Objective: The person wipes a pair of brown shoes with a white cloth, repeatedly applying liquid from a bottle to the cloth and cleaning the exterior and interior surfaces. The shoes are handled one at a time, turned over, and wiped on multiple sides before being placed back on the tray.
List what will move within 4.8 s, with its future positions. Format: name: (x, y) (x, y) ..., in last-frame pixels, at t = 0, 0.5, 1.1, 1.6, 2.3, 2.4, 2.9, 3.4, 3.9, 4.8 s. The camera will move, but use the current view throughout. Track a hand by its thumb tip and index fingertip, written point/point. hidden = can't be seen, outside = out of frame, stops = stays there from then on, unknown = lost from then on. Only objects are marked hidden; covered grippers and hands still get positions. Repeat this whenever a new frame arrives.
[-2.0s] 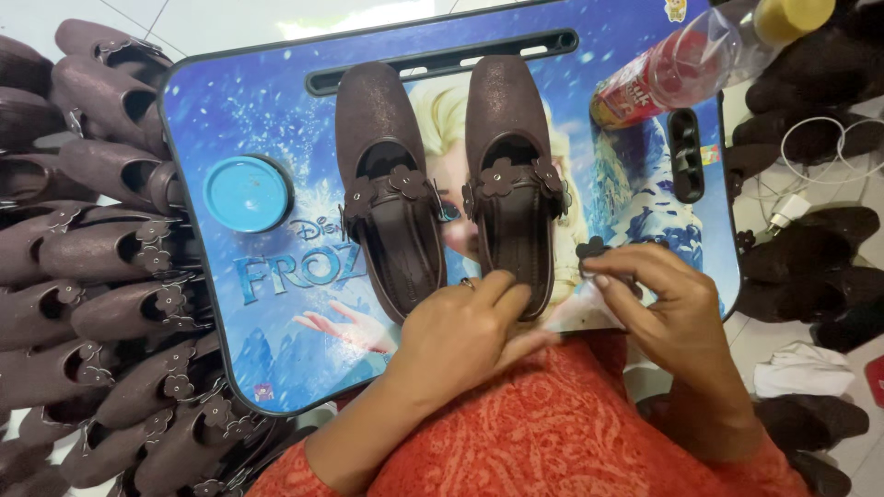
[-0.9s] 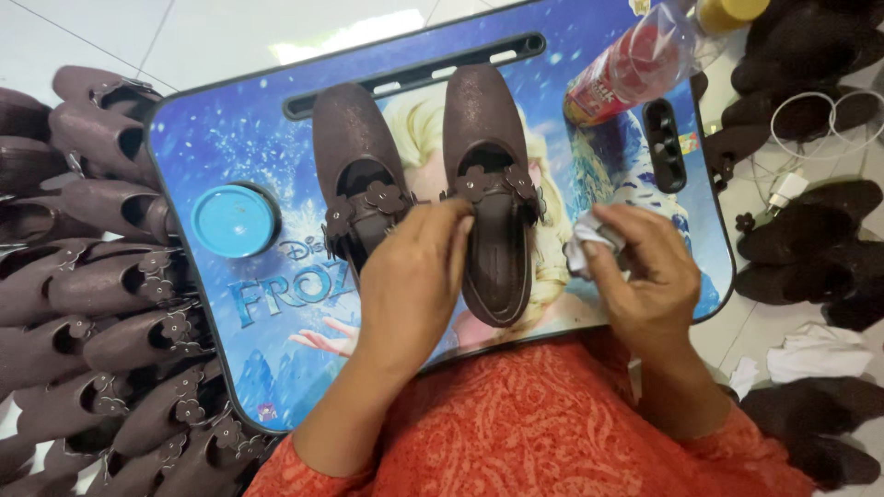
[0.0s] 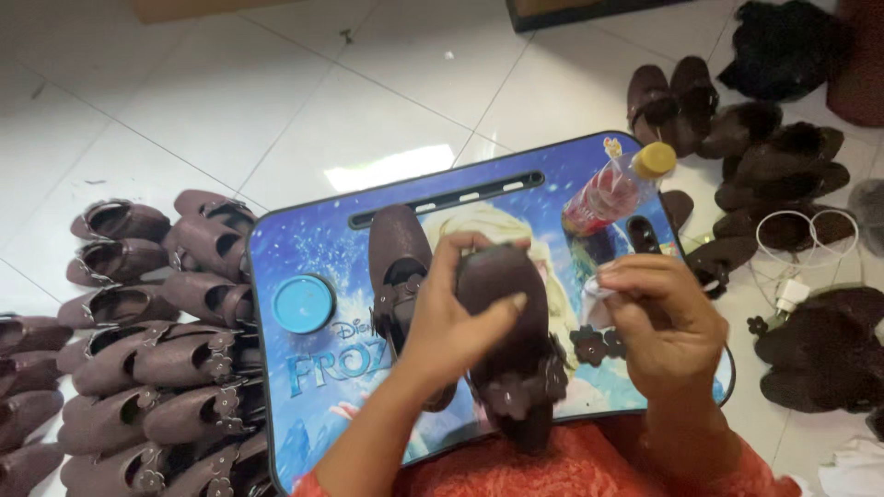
brown shoe with flower strap: (401, 283) (401, 283) (401, 283) (401, 283) (401, 283) (401, 283) (401, 283) (404, 313) (408, 315) (656, 389)
brown shoe with flower strap: (511, 345) (538, 370) (495, 352) (502, 290) (506, 288) (504, 288) (484, 294) (476, 288) (476, 293) (681, 424)
small white cloth: (597, 297) (570, 308) (545, 319) (542, 365) (557, 354) (559, 353) (569, 346) stops
left hand: (517, 303)/(491, 251) (564, 353)/(537, 281) (464, 279)/(481, 243) (484, 191)/(469, 189) (486, 191)/(468, 189) (479, 185)/(464, 183) (397, 350)/(346, 314) (417, 380)/(377, 330) (377, 397)/(368, 341) (380, 404)/(368, 350)
right hand: (612, 299)/(610, 281) (571, 298)/(556, 283) (554, 326)/(538, 305) (564, 371)/(550, 356) (531, 440)/(514, 426) (542, 439)/(536, 422) (525, 393)/(519, 345) (480, 407)/(448, 378) (439, 449)/(447, 390) outside

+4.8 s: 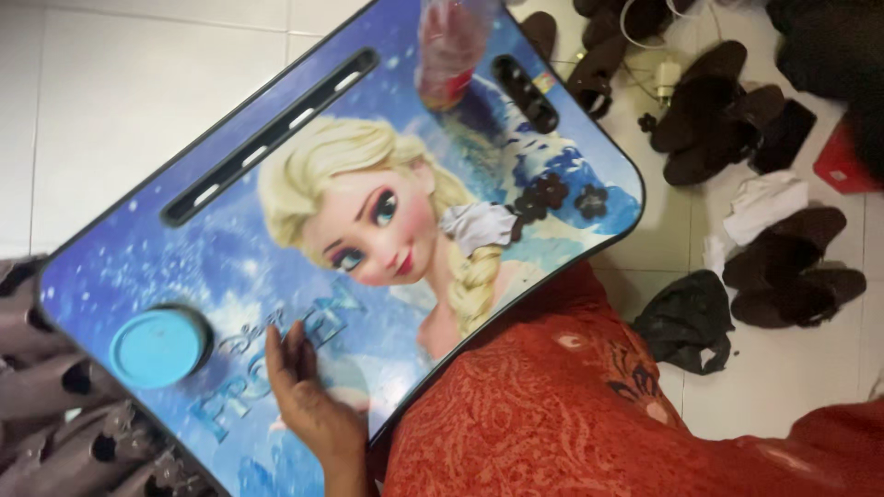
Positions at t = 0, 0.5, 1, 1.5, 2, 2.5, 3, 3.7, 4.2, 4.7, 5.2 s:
brown shoe with flower strap: (577, 223) (693, 202) (655, 216) (655, 205) (655, 205) hidden hidden hidden hidden hidden hidden
brown shoe with flower strap: (609, 244) (720, 257) (688, 250) (684, 251) (679, 251) (679, 251) (679, 251) (679, 251) hidden hidden hidden
brown shoe with flower strap: (698, 97) (698, 97) (698, 97) (698, 95) (607, 125) (470, 172) (237, 250) (240, 263) (247, 277) (248, 263) (248, 263)
brown shoe with flower strap: (724, 135) (724, 135) (724, 135) (739, 121) (652, 139) (525, 165) (323, 206) stops
small white cloth: (478, 225) (478, 225) (478, 225) (478, 225) (478, 225) (478, 225) (478, 225) (462, 221) (533, 8) outside outside
plastic bottle with red label and yellow cap: (450, 44) (450, 44) (450, 44) (450, 44) (450, 44) (450, 44) (450, 44) (450, 44) (450, 44) (446, 23) (457, 15)
left hand: (300, 387)/(269, 334) (297, 388)/(271, 342) (288, 387)/(266, 345) (288, 377)/(263, 341) (311, 359)/(289, 325) (287, 382)/(280, 325) (294, 371)/(265, 328) (311, 370)/(276, 361) (323, 360)/(289, 354) (281, 366)/(263, 343) (270, 368)/(261, 340)
right hand: (827, 173)/(814, 177) (716, 223)/(722, 236) (618, 278)/(638, 271) (654, 126)/(703, 98) unknown

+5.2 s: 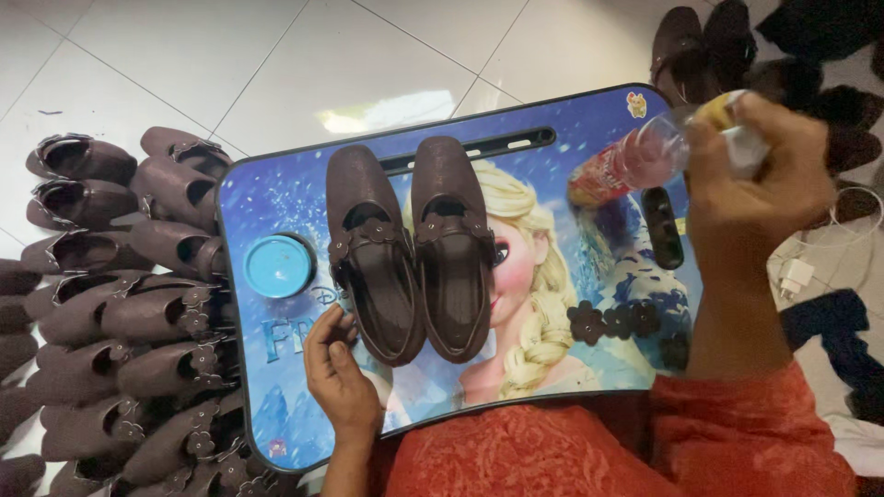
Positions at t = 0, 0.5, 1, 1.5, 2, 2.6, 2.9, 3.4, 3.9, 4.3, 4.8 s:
brown shoe with flower strap: (373, 253) (373, 253) (373, 253) (373, 253) (394, 241) (399, 301) (406, 311) (405, 309) (400, 259) (404, 233) (422, 229)
small white cloth: (743, 138) (742, 193) (750, 119) (703, 152) (512, 274) (469, 239) (437, 252) (501, 228) (494, 218) (428, 310) (407, 297)
plastic bottle with red label and yellow cap: (646, 156) (677, 188) (640, 144) (624, 151) stops
left hand: (335, 338)/(337, 311) (334, 337)/(335, 317) (335, 330)/(340, 310) (342, 306)/(336, 286) (371, 167)/(343, 159) (419, 261)/(394, 198) (425, 273)/(405, 209) (433, 269)/(411, 209) (349, 155)/(382, 131) (353, 127)/(365, 118) (372, 136)/(368, 115)
right hand: (704, 127)/(750, 110) (793, 143)/(764, 139) (695, 122)/(740, 91) (698, 120)/(692, 100) (520, 285)/(515, 265) (484, 220)/(483, 200) (442, 239)/(430, 223) (473, 217)/(467, 201) (460, 226)/(457, 215) (442, 312)/(429, 300) (430, 317)/(416, 304)

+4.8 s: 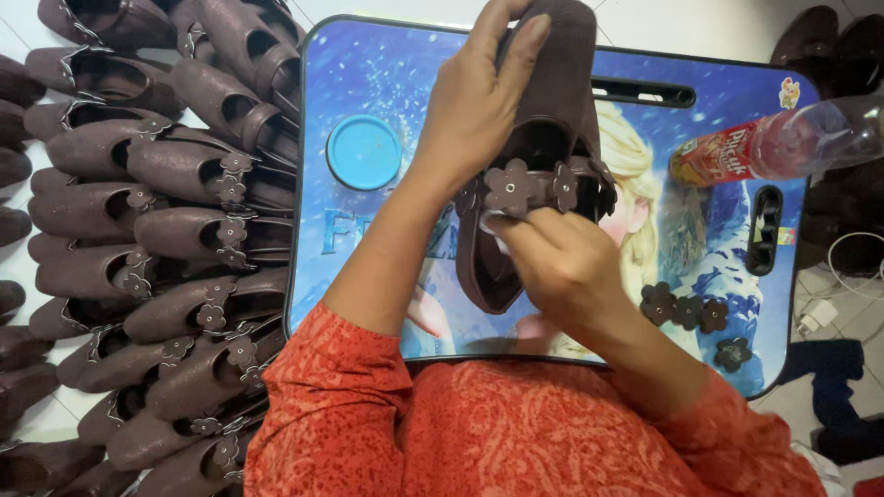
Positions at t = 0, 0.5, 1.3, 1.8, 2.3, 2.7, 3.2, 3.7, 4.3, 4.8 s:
brown shoe with flower strap: (532, 159) (524, 160) (522, 163) (500, 152) (491, 135) (496, 147) (487, 146) (480, 152) (487, 170) (478, 166)
small white cloth: (495, 228) (512, 241) (543, 264) (534, 237) (585, 245) (528, 241) (519, 233) (601, 208) (524, 216) (567, 222)
left hand: (535, 28)/(525, 4) (481, 52)/(507, 39) (513, 242)/(483, 181) (454, 211)/(452, 158) (427, 157)/(484, 131) (431, 152)/(503, 133) (423, 157)/(500, 136) (420, 171)/(498, 157) (439, 224)/(478, 222) (423, 220)/(466, 199)
right hand: (515, 255)/(505, 237) (520, 286)/(521, 273) (564, 272)/(556, 257) (545, 250)/(535, 233) (586, 257)/(599, 243) (540, 249)/(529, 240) (533, 252)/(524, 232) (602, 191)/(609, 178) (537, 221)/(532, 203) (577, 231)/(567, 212)

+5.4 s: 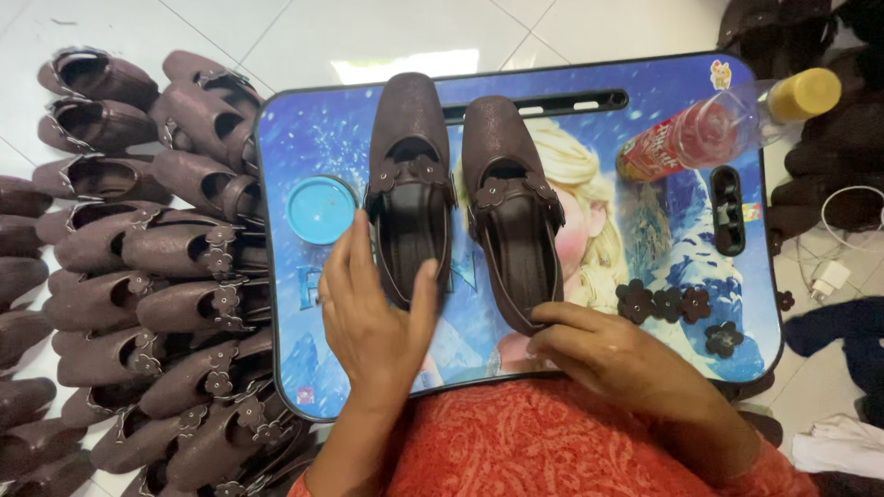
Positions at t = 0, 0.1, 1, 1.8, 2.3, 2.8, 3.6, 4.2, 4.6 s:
brown shoe with flower strap: (512, 211) (514, 223) (517, 246) (513, 248) (515, 248) (515, 249) (536, 284) (531, 283) (539, 283)
small white cloth: (545, 339) (550, 353) (528, 277) (563, 261) (587, 249) (552, 159) (639, 239) (581, 268) (587, 287)
left hand: (434, 272)/(371, 225) (468, 298)/(424, 248) (531, 388)/(529, 364) (519, 389)/(498, 321) (519, 360)/(480, 287) (509, 327)/(485, 268) (440, 329)/(474, 285) (449, 336)/(499, 294) (496, 367)/(497, 331)
right hand: (549, 383)/(542, 356) (565, 372)/(555, 357) (548, 285)/(539, 269) (546, 294)/(536, 291) (579, 246)/(573, 243) (562, 160)/(557, 153) (666, 214)/(674, 203) (589, 281)/(590, 267) (596, 298)/(597, 288)

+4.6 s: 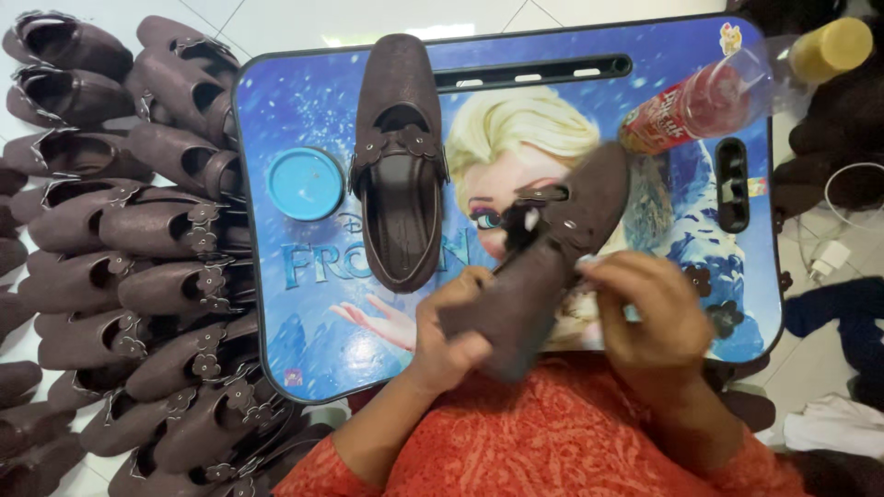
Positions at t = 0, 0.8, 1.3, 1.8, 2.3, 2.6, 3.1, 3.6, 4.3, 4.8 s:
brown shoe with flower strap: (399, 162) (399, 162) (399, 162) (399, 162) (399, 162) (402, 175) (415, 178) (419, 187) (418, 193) (423, 204)
brown shoe with flower strap: (539, 260) (565, 265) (584, 263) (509, 158) (494, 173) stops
small white cloth: (587, 265) (694, 207) (730, 196) (621, 229) (547, 267) (531, 230) (391, 218) (520, 244) (556, 288) (499, 163)
left hand: (492, 348)/(493, 311) (510, 356)/(532, 341) (511, 356)/(535, 342) (534, 284)/(529, 251) (447, 295)/(369, 263) (451, 288)/(400, 245) (470, 308)/(378, 258) (465, 316)/(408, 265) (468, 314)/(401, 259) (471, 322)/(429, 280)
right hand: (597, 276)/(598, 266) (724, 190)/(732, 186) (755, 165)/(766, 167) (620, 236)/(629, 232) (550, 264)/(544, 248) (528, 243)/(520, 212) (403, 229)/(394, 220) (518, 258)/(504, 248) (563, 300)/(553, 278) (510, 188)/(500, 173)

